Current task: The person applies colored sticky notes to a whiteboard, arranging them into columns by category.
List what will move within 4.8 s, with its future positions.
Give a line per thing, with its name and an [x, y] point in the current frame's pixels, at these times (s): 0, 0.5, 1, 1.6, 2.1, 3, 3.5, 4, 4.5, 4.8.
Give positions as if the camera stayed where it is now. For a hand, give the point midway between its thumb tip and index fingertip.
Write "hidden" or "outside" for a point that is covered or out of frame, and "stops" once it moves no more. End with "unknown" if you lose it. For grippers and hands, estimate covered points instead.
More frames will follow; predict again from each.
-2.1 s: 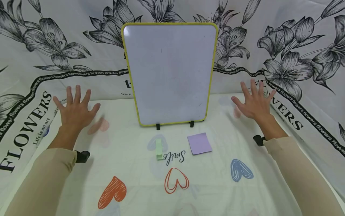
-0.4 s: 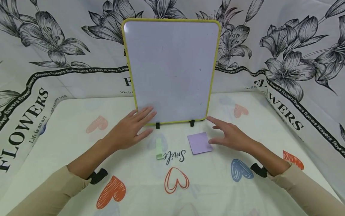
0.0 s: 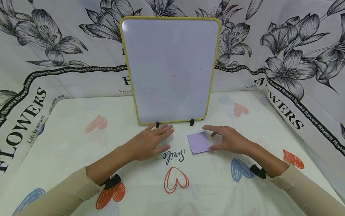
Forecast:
purple square sticky note: [199, 143] [199, 143] [199, 143] [198, 142] [196, 142] [196, 139] [196, 139] [197, 137] [196, 134] [196, 131]
left hand: [167, 139] [178, 150] unknown
right hand: [203, 140] [203, 146] [203, 147] [202, 146] [201, 146] [201, 143] [201, 142] [201, 137] [201, 133] [201, 130]

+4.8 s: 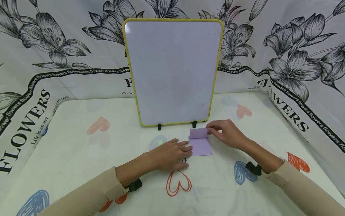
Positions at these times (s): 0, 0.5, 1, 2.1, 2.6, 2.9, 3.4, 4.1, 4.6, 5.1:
purple square sticky note: [199, 133] [199, 125] [196, 100] [193, 65] [194, 60] [194, 60] [194, 62] stops
left hand: [186, 161] [186, 161] [186, 161] [185, 136] [169, 79] [168, 65] [177, 65] [178, 63] unknown
right hand: [204, 131] [205, 124] [205, 105] [201, 73] [202, 68] [201, 69] [200, 69] [195, 69] [184, 65] [189, 65]

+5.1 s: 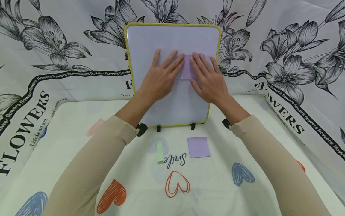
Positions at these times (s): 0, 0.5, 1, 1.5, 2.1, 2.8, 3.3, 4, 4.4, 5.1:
right hand: [188, 68] [195, 68] [187, 68] [183, 70] [195, 69] [193, 73] [190, 86] [196, 135] [200, 150] [201, 153]

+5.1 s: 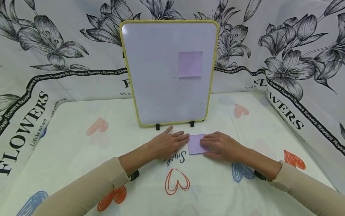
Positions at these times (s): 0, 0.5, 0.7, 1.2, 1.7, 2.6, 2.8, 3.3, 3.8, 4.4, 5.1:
purple square sticky note: [198, 144] [197, 142] [197, 141] [197, 137] [195, 123] [191, 98] [191, 95] [190, 95] stops
right hand: [199, 150] [202, 148] [203, 146] [204, 140] [202, 125] [196, 104] [196, 102] [194, 101] [193, 103] stops

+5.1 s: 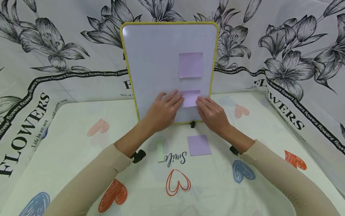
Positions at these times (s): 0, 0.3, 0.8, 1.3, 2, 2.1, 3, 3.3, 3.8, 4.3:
left hand: [176, 103] [175, 101] [174, 102] [174, 102] [174, 102] [174, 102] [175, 103] [176, 103] [176, 107] [172, 112]
right hand: [194, 105] [195, 105] [193, 106] [187, 105] [181, 104] [182, 104] [193, 101] [193, 102] [192, 106] [181, 104]

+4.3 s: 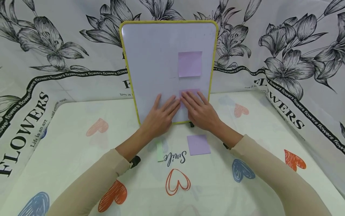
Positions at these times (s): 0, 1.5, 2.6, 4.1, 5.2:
left hand: [172, 112] [149, 147] [149, 148] [147, 150] [149, 163]
right hand: [181, 103] [166, 123] [158, 150] [157, 153] [157, 153]

